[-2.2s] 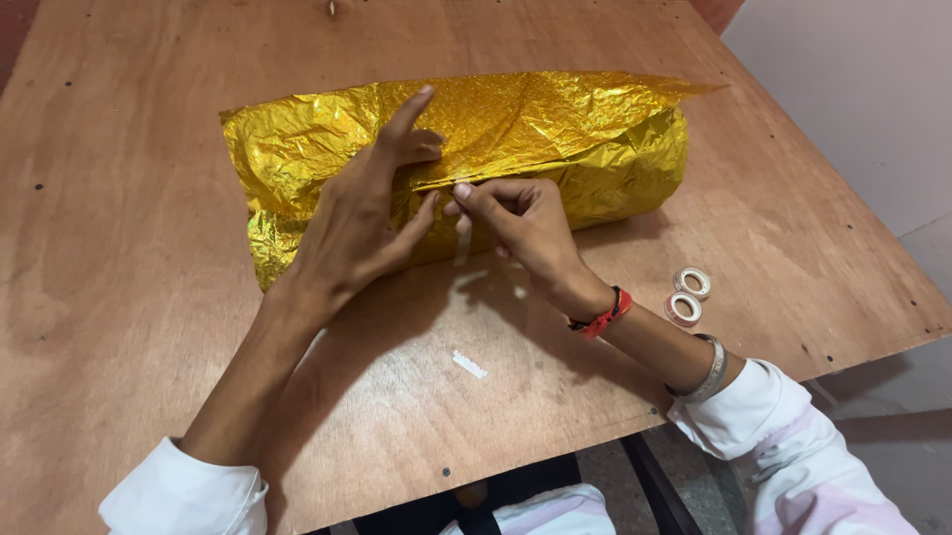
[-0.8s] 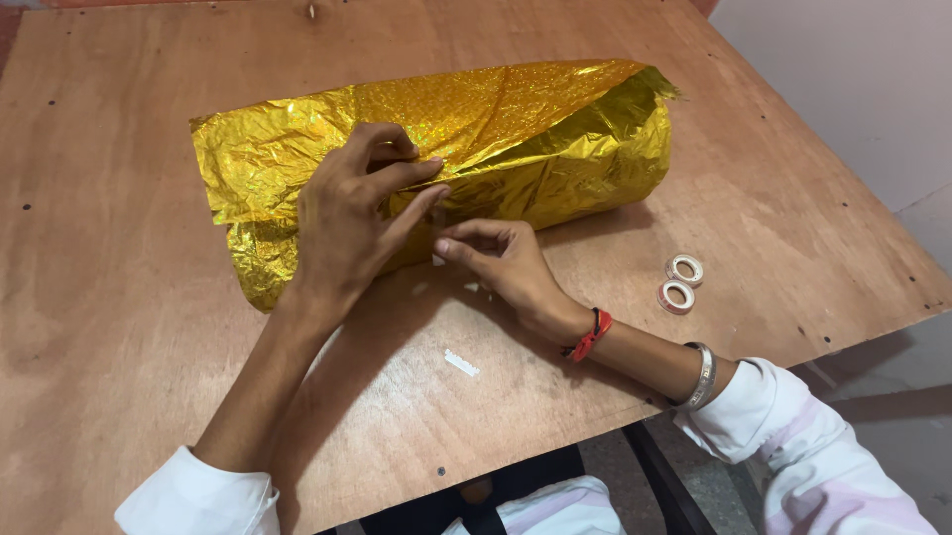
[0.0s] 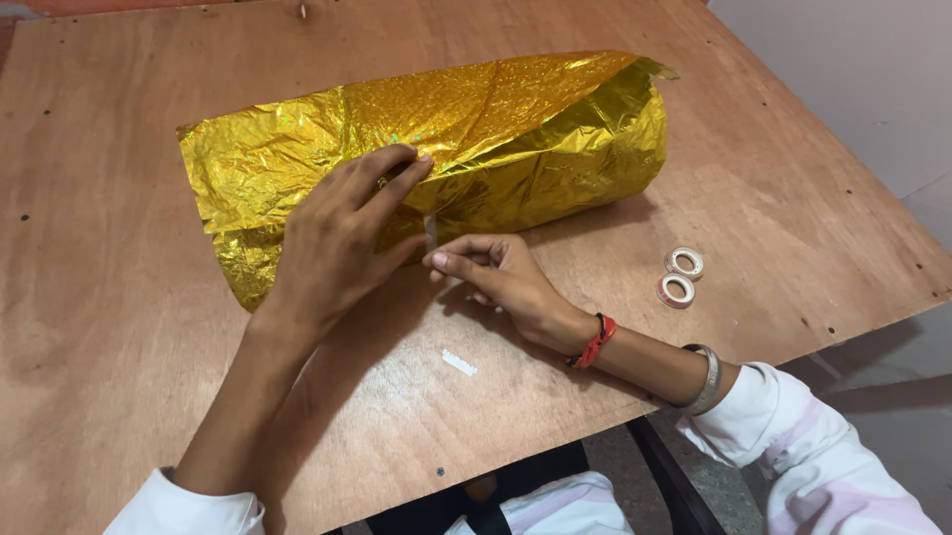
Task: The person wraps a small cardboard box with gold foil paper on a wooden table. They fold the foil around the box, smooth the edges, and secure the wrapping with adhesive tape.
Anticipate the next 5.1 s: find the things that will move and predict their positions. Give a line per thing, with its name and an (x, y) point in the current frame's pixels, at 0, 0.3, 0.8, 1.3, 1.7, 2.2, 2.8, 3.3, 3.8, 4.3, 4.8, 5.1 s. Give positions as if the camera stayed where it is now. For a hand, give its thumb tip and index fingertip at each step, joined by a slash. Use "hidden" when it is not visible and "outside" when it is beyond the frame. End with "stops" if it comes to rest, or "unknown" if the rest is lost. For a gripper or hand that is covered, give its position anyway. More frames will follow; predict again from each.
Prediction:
small white tape strip: (458, 363) (458, 363) (457, 367) (487, 437) (484, 440) (474, 342) (462, 225) (463, 250) (464, 276) (466, 301) stops
left hand: (422, 246)/(426, 162) (431, 254)/(424, 163) (420, 247)/(424, 166) (427, 240)/(419, 165) (433, 250)/(417, 165) (441, 249)/(433, 190) (416, 230)/(416, 231) (422, 244)/(415, 235) (424, 252)/(417, 247) (428, 250)/(421, 242) (440, 250)/(420, 202) (498, 190)/(459, 105)
right hand: (442, 262)/(431, 264) (452, 297)/(442, 300) (492, 448)/(474, 368) (512, 475)/(508, 440) (514, 486)/(503, 445) (551, 418)/(539, 402) (477, 235)/(467, 212) (454, 226)/(442, 209) (474, 272)/(472, 264) (435, 242)/(430, 245) (511, 225)/(510, 216) (561, 192)/(572, 182)

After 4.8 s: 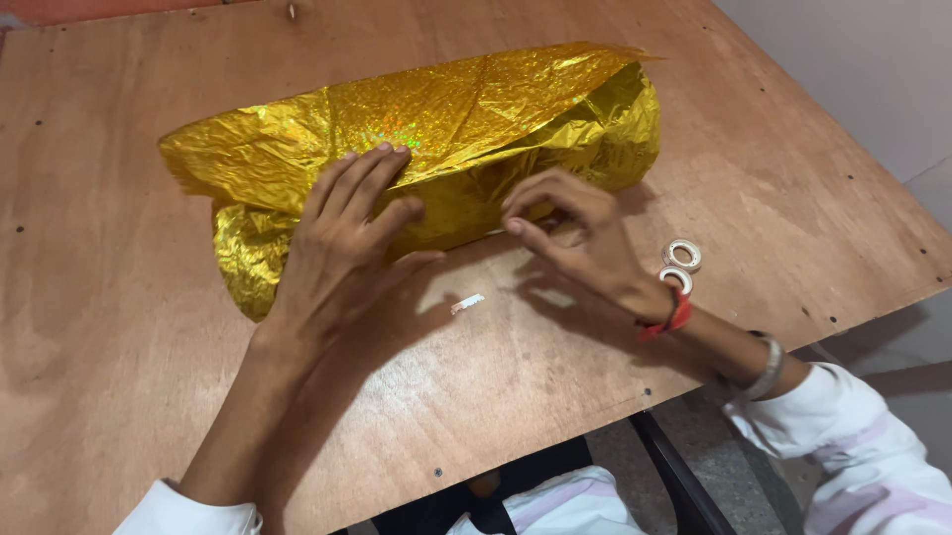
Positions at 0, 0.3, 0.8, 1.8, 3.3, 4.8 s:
box wrapped in gold foil: (422, 166) (427, 161) (441, 159) (425, 163) (395, 109) (387, 108)
left hand: (440, 249)/(419, 203) (497, 188)/(456, 104) (507, 152)/(506, 130) (508, 153)/(504, 131) (388, 219)/(355, 124) (369, 199)/(396, 160)
right hand: (510, 222)/(509, 213) (559, 189)/(570, 178) (549, 184)/(556, 166) (525, 140)/(537, 101) (558, 93)/(514, 61) (496, 132)/(462, 138)

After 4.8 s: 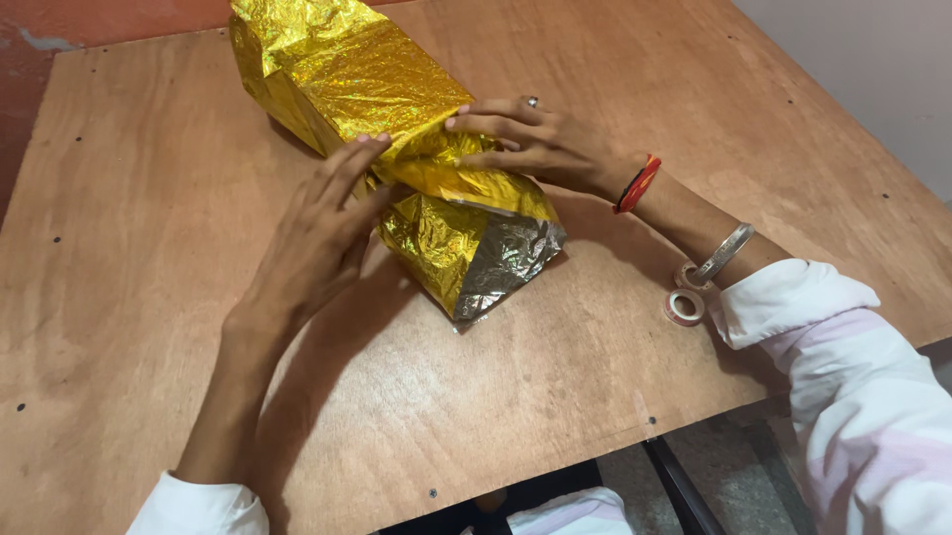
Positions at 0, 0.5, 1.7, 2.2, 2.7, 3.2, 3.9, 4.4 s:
box wrapped in gold foil: (387, 137) (392, 143) (416, 155) (417, 167) (441, 190) (437, 207) (288, 262) (265, 277)
left hand: (370, 225)/(396, 187) (377, 219)/(346, 184) (417, 233)/(316, 165) (385, 208)/(325, 145) (452, 250)/(306, 174) (466, 241)/(443, 209) (275, 325)/(102, 246) (311, 354)/(117, 308)
right hand: (499, 155)/(464, 163) (494, 134)/(485, 118) (521, 157)/(502, 101) (486, 171)/(475, 118) (560, 85)/(540, 67) (550, 154)/(545, 106) (387, 83)/(346, 54) (475, 380)/(447, 300)

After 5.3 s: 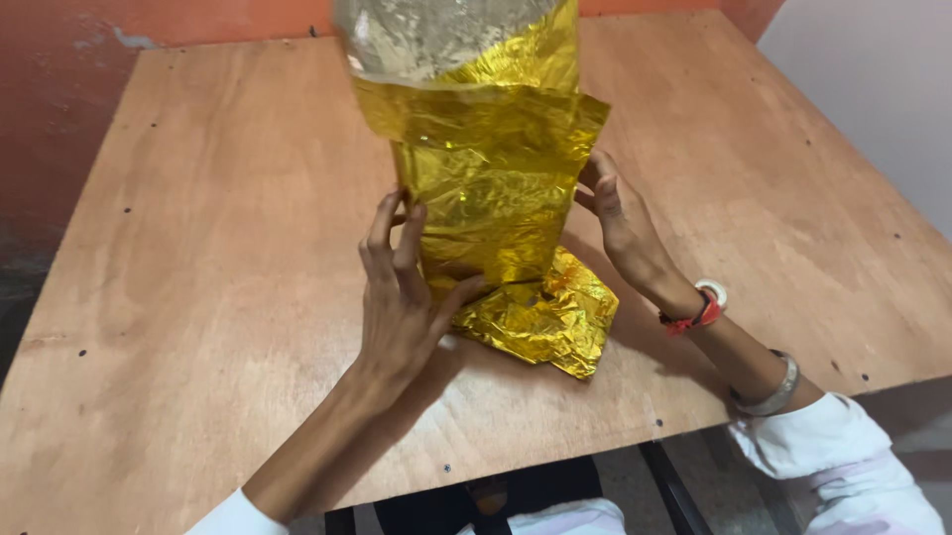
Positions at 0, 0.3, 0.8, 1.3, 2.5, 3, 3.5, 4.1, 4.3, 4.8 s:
box wrapped in gold foil: (491, 208) (489, 192) (490, 188) (492, 191) (492, 193) (493, 192) (494, 201) (491, 198) (489, 200) (486, 209)
left hand: (488, 282)/(420, 205) (466, 228)/(375, 149) (434, 154)/(400, 44) outside (459, 200)/(383, 102) (474, 174)/(395, 78) (527, 151)/outside (531, 87)/outside (524, 33)/outside (462, 201)/(388, 127)
right hand: (603, 181)/(563, 143) (562, 187)/(565, 111) (557, 186)/(552, 136) (562, 184)/(556, 139) (565, 173)/(557, 160) (564, 145)/(553, 123) (566, 183)/(563, 167) (557, 198)/(556, 178) (554, 200)/(557, 189) (545, 198)/(548, 176)

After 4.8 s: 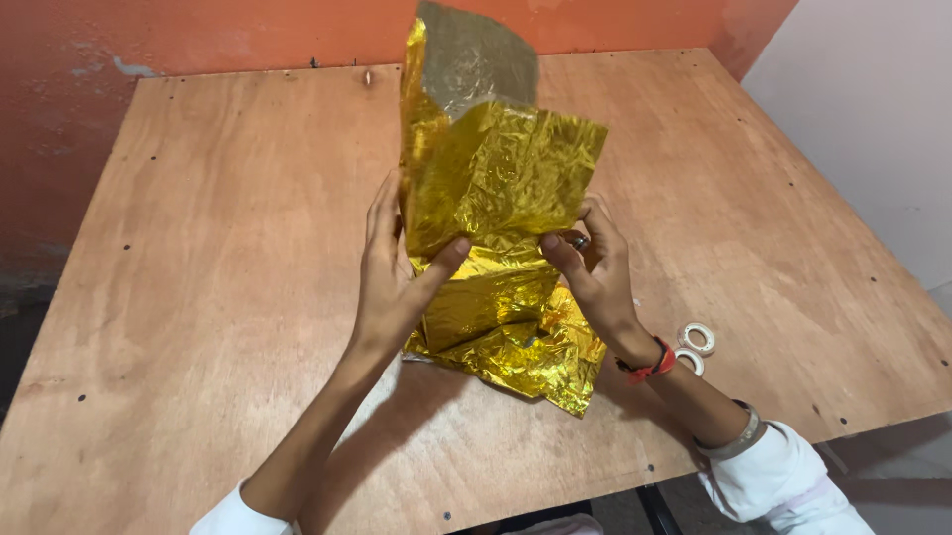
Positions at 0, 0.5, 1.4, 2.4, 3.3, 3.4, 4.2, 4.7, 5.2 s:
box wrapped in gold foil: (488, 250) (481, 246) (480, 241) (474, 236) (476, 240) (476, 240) (462, 227) (462, 236) (475, 231)
left hand: (465, 244)/(391, 169) (445, 235)/(392, 169) (433, 232)/(395, 157) (522, 281)/(502, 220) (490, 226)/(471, 172) (491, 226)/(467, 174) (530, 275)/(487, 202) (501, 284)/(465, 230) (531, 265)/(492, 208)
right hand: (545, 238)/(548, 216) (530, 238)/(528, 182) (524, 228)/(530, 176) (524, 224)/(533, 171) (526, 227)/(540, 171) (528, 229)/(541, 173) (541, 149)/(516, 132) (548, 213)/(546, 212) (586, 182)/(575, 96)

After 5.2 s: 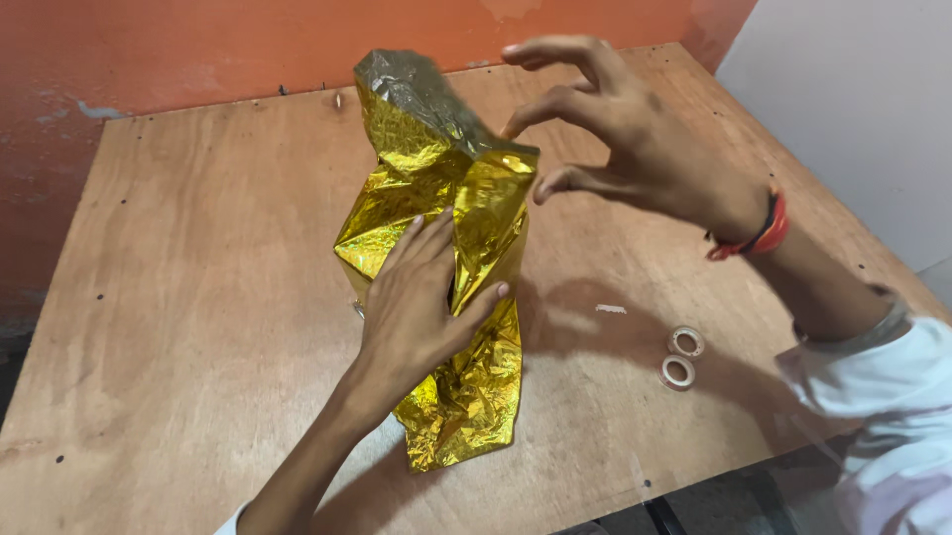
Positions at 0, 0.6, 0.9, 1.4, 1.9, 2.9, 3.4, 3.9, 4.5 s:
box wrapped in gold foil: (439, 265) (434, 262) (436, 263) (430, 256) (433, 256) (423, 253) (455, 235) (474, 238) (467, 244)
left hand: (501, 291)/(458, 236) (496, 292)/(463, 236) (494, 302)/(466, 223) (484, 271)/(465, 217) (488, 268)/(469, 217) (463, 168)/(473, 164) (286, 183)/(305, 155) (386, 233)/(398, 210) (443, 236)/(335, 136)
right hand: (542, 208)/(519, 125) (512, 188)/(532, 139) (527, 146)/(532, 119) (613, 87)/(563, 67) (507, 235)/(485, 211) (467, 318)/(459, 287) (527, 262)/(494, 237) (563, 240)/(522, 220) (472, 233)/(442, 210)

